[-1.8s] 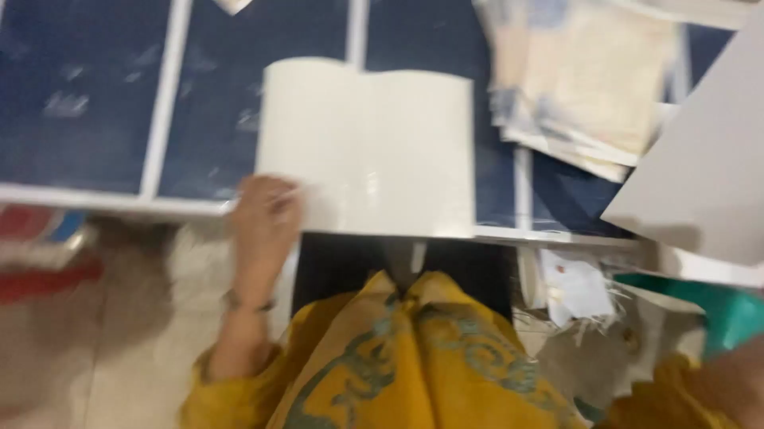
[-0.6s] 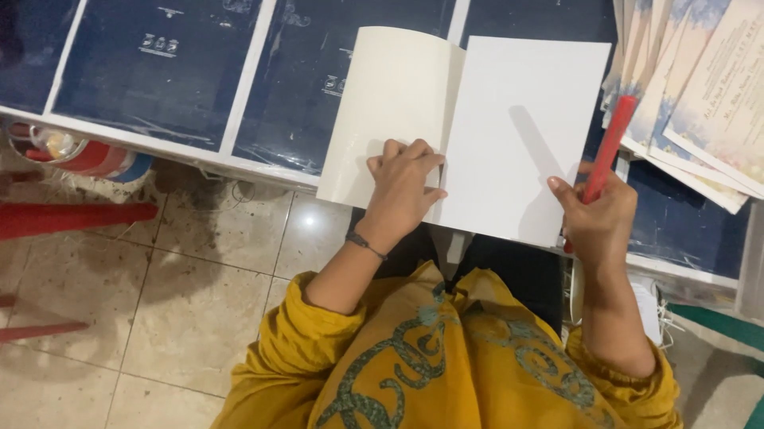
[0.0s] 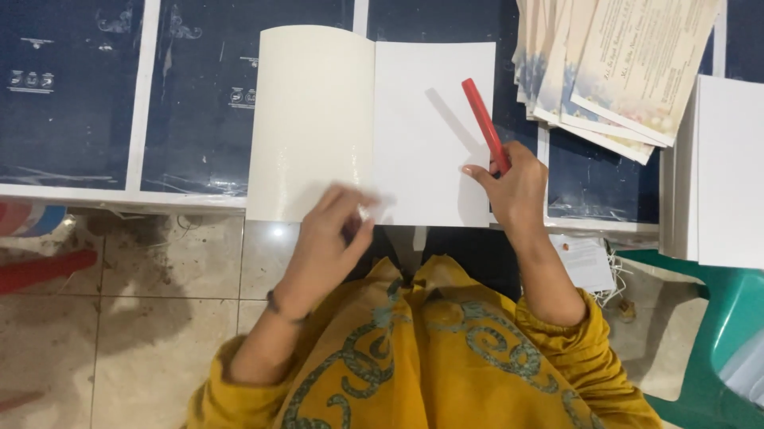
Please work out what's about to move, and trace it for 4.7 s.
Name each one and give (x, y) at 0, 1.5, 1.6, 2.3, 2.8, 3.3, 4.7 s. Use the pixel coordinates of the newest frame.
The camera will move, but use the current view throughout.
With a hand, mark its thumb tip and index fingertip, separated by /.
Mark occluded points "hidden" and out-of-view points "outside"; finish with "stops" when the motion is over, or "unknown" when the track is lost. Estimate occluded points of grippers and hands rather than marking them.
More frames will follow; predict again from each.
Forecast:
red folding stick: (488, 133) (349, 141) (384, 62) (452, 111) (717, 96) (705, 13) (640, 169)
floral invitation cover: (370, 129) (404, 134) (395, 135) (416, 133) (451, 52) (578, 21) (208, 137)
stack of floral invitations: (621, 66) (621, 66) (621, 66) (621, 66) (621, 66) (606, 44) (228, 144)
left hand: (373, 223)/(376, 208) (443, 265)/(462, 219) (440, 265)/(461, 219) (379, 181)/(352, 149) (400, 106)/(357, 50) (560, 18)/(512, 22) (186, 138)/(174, 109)
right hand: (468, 170)/(495, 161) (376, 127)/(389, 121) (398, 77)/(384, 61) (463, 136)/(461, 121) (693, 99)/(650, 127) (666, 10)/(680, 51) (616, 169)/(595, 180)

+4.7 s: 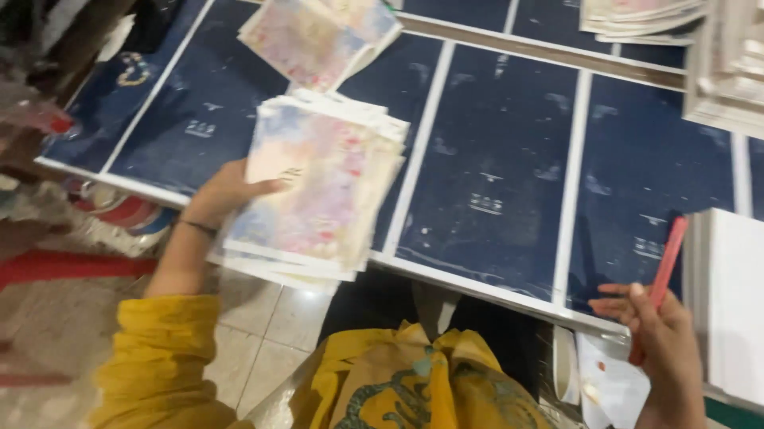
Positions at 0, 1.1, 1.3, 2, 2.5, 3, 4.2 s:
red folding stick: (658, 286) (643, 291) (642, 287) (637, 279) (652, 282) (591, 298) (590, 314)
floral invitation cover: (304, 185) (264, 189) stops
stack of floral invitations: (313, 193) (285, 194) stops
floral invitation cover: (316, 38) (346, 16) (347, 30) (470, 53) (509, 60) (528, 226) (540, 240)
floral invitation cover: hidden hidden hidden (506, 81) (511, 109) stops
floral invitation cover: hidden (272, 34) (316, 35) (454, 8) (454, 8) (454, 8) hidden
left hand: (284, 185)/(281, 164) (336, 47)/(329, 41) (394, 50)/(391, 43) (476, 103)/(461, 84) (448, 69)/(465, 58) (471, 229)/(478, 207) (528, 288)/(532, 280)
right hand: (634, 281)/(615, 289) (618, 282)/(599, 303) (617, 279)/(597, 300) (613, 271)/(597, 290) (634, 271)/(613, 278) (566, 295)/(563, 295) (568, 306)/(561, 301)

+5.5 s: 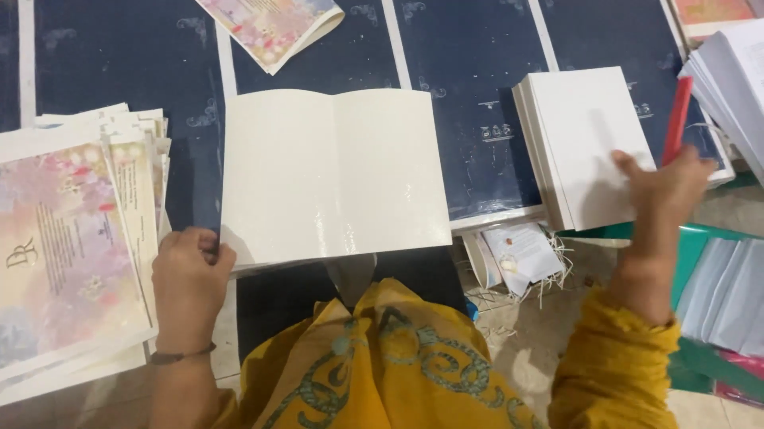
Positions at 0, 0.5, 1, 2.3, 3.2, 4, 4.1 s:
red folding stick: (673, 137) hidden hidden (680, 138) (698, 130) (497, 158) (487, 156)
floral invitation cover: (337, 176) (338, 173) (333, 173) (330, 177) (330, 175) (311, 175) (311, 175)
white insert board: (593, 145) (593, 145) (593, 145) (599, 144) (617, 133) (433, 134) (412, 139)
left hand: (224, 246)/(211, 239) (248, 230)/(238, 217) (266, 231)/(258, 213) (341, 260)/(341, 232) (343, 260)/(342, 232) (352, 217)/(348, 198) (348, 225)/(345, 211)
right hand: (611, 154)/(665, 157) (633, 155)/(644, 160) (625, 143)/(662, 147) (633, 147)/(671, 163) (640, 144)/(699, 158) (467, 183)/(488, 202) (454, 185)/(477, 203)

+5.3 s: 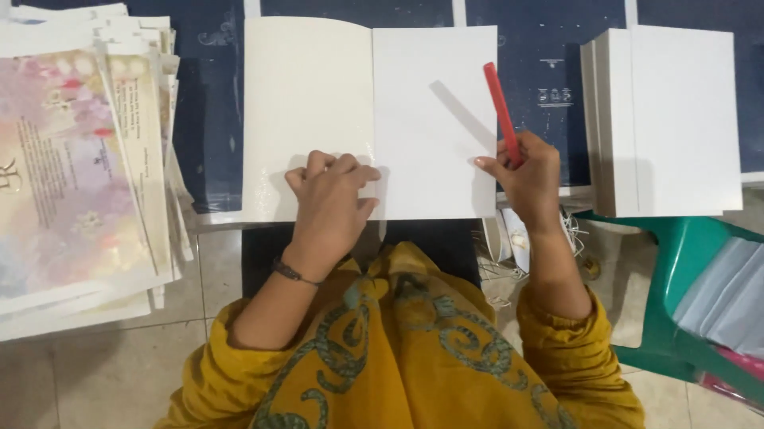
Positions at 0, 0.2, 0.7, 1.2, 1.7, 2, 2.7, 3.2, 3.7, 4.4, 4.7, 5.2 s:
red folding stick: (505, 122) (500, 122) (488, 121) (478, 152) (376, 182) (391, 26) (491, 88) outside outside outside (401, 186) (462, 137)
floral invitation cover: (370, 122) (369, 121) (362, 118) (407, 115) (406, 121) (399, 126) (375, 117) (99, 181) (87, 188) (71, 178) stops
floral invitation cover: outside outside outside outside outside outside outside outside outside (433, 190) (445, 206) (423, 147)
left hand: (367, 204)/(374, 184) (371, 211)/(377, 190) (299, 210)/(281, 169) (435, 176)/(416, 122) (448, 257)/(459, 218) (440, 258)/(460, 225) (320, 156)/(279, 113) outside outside (268, 158)/(335, 147) (383, 212)/(387, 199) (404, 207)/(399, 203)
right hand: (476, 165)/(497, 152) (474, 165)/(496, 155) (466, 160)/(488, 152) (456, 182)/(474, 140) (377, 176)/(419, 192) (396, 44)/(393, 30) (496, 101)/(489, 95) (376, 25)/(374, 6) outside (472, 2)/outside (404, 210)/(413, 209) (446, 205)/(450, 184)

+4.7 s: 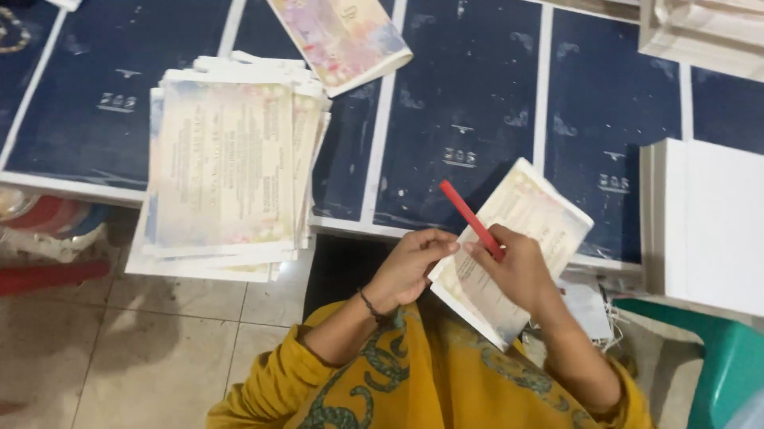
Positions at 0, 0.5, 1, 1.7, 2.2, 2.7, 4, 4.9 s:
red folding stick: (477, 228) (549, 194) (514, 186) (721, 189) outside hidden (562, 173) (566, 178)
floral invitation cover: (513, 253) (516, 196) (489, 179) (446, 181) (467, 179) (466, 170) (460, 171) (485, 171)
white insert board: (728, 224) (728, 224) (728, 224) (728, 224) (708, 232) (632, 187) (505, 181) hidden
left hand: (457, 247)/(461, 238) (490, 240)/(488, 235) (463, 214)/(461, 209) (346, 203)/(342, 203) (376, 188)/(378, 180) (483, 219)/(485, 208) (452, 235)/(459, 218) (493, 225)/(497, 194)
right hand: (477, 248)/(484, 249) (525, 246)/(532, 230) (497, 232)/(506, 213) (667, 213)/(711, 204) (750, 244)/outside (695, 250)/(684, 237) (538, 208)/(563, 199) (537, 202)/(554, 192)

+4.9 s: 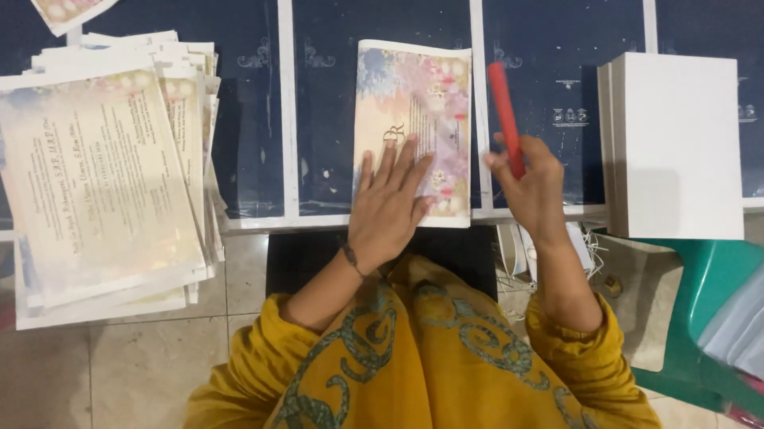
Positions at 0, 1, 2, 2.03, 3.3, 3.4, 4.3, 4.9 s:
red folding stick: (507, 125) (480, 197) (485, 214) (484, 214) (374, 131) (385, 177) (486, 133) (457, 153)
floral invitation cover: (413, 133) (414, 136) (414, 151) (414, 150) (421, 141) (421, 133) (133, 145) (182, 172)
left hand: (432, 195)/(432, 157) (443, 214)/(441, 162) (439, 230)/(465, 202) (437, 230)/(464, 204) (341, 192)/(340, 168) (352, 185)/(331, 157) outside outside
right hand: (479, 159)/(497, 143) (497, 195)/(449, 188) (530, 201)/(436, 227) (527, 198)/(435, 224) (409, 132)/(426, 134) (390, 173)/(416, 190) (475, 148)/(493, 146) (444, 158)/(461, 151)

